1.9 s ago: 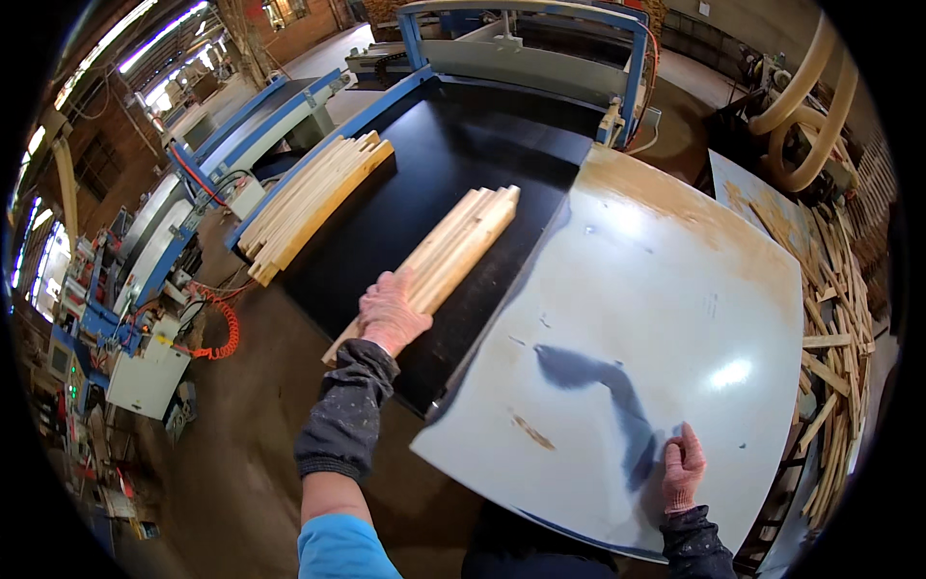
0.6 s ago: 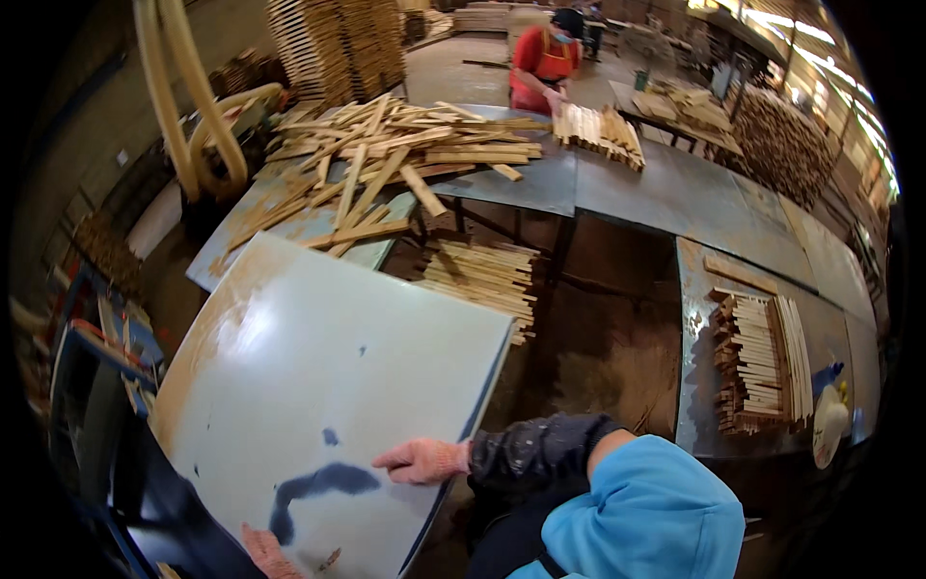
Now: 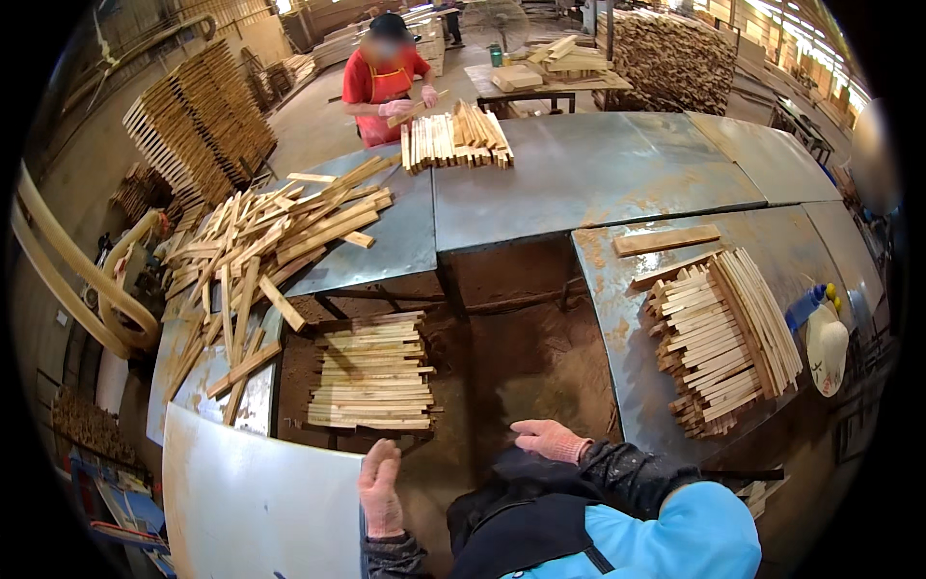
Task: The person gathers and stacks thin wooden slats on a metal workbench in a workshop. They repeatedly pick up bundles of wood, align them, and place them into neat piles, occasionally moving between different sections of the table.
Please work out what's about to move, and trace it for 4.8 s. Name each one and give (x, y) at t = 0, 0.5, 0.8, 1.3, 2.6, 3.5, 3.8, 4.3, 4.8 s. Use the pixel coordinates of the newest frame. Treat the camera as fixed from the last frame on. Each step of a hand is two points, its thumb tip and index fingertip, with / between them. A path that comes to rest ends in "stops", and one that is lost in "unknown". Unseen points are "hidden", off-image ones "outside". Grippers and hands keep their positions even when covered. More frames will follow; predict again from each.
left hand: (391, 462)/(385, 445) (454, 359)/(453, 352) (457, 304)/(456, 300) (450, 281)/(448, 285) (484, 233)/(480, 246) (485, 227)/(479, 240) (480, 200)/(474, 210) (460, 160)/(446, 160) (465, 161)/(454, 163)
right hand: (519, 442)/(516, 429) (547, 380)/(547, 377) (534, 316)/(537, 316) (514, 264)/(514, 268) (487, 156)/(494, 146) (483, 162)/(484, 154) (484, 160)/(485, 156) stops

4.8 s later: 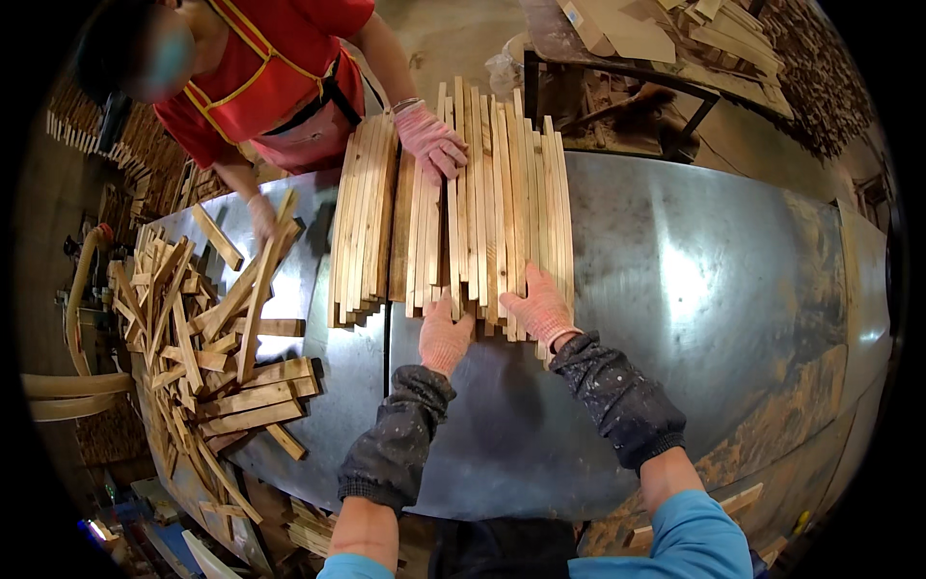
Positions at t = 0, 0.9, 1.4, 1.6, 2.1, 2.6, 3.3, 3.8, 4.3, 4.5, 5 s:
wide bundle of thin pale and tan wooden slats: (486, 206) (483, 311) (496, 370) (477, 413) (354, 519) (323, 572) (474, 576) (557, 577) outside outside outside
left hand: (471, 314)/(449, 290) (454, 388)/(441, 374) (485, 435)/(471, 409) (479, 480)/(463, 452) (399, 574)/(386, 547) outside outside outside outside outside outside
right hand: (507, 295)/(534, 262) (500, 401)/(521, 369) (506, 420)/(518, 402) (498, 460)/(511, 438) (403, 560)/(411, 533) outside outside/(501, 578) outside outside outside outside

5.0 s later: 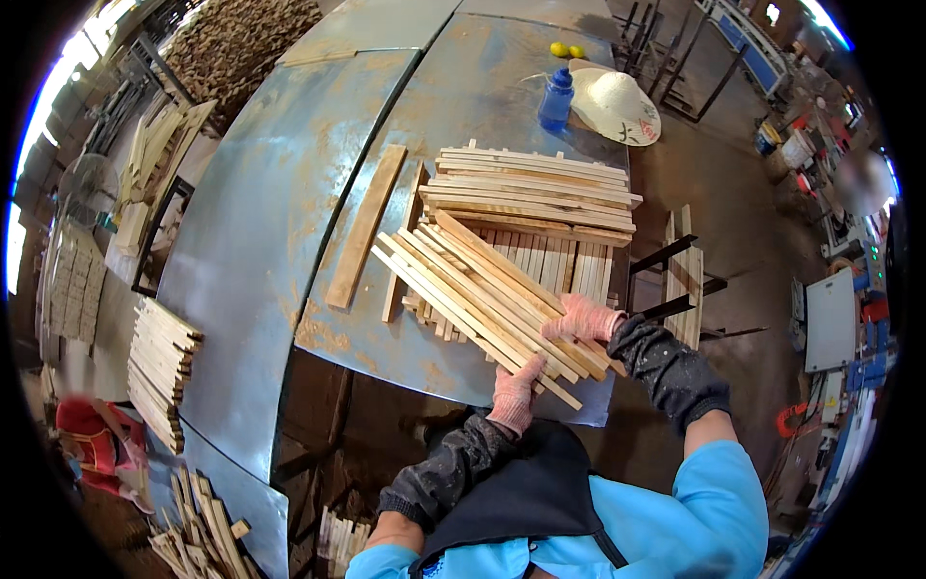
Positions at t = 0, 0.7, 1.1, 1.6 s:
wide bundle of thin pale and tan wooden slats: (492, 301) (506, 295) (510, 293) (502, 291)
left hand: (541, 359)/(528, 351) (561, 353)/(556, 356) (554, 349)/(543, 369) (531, 342)/(529, 355)
right hand: (544, 333)/(549, 318) (590, 311)/(581, 291) (584, 311)/(574, 290) (568, 299)/(565, 272)

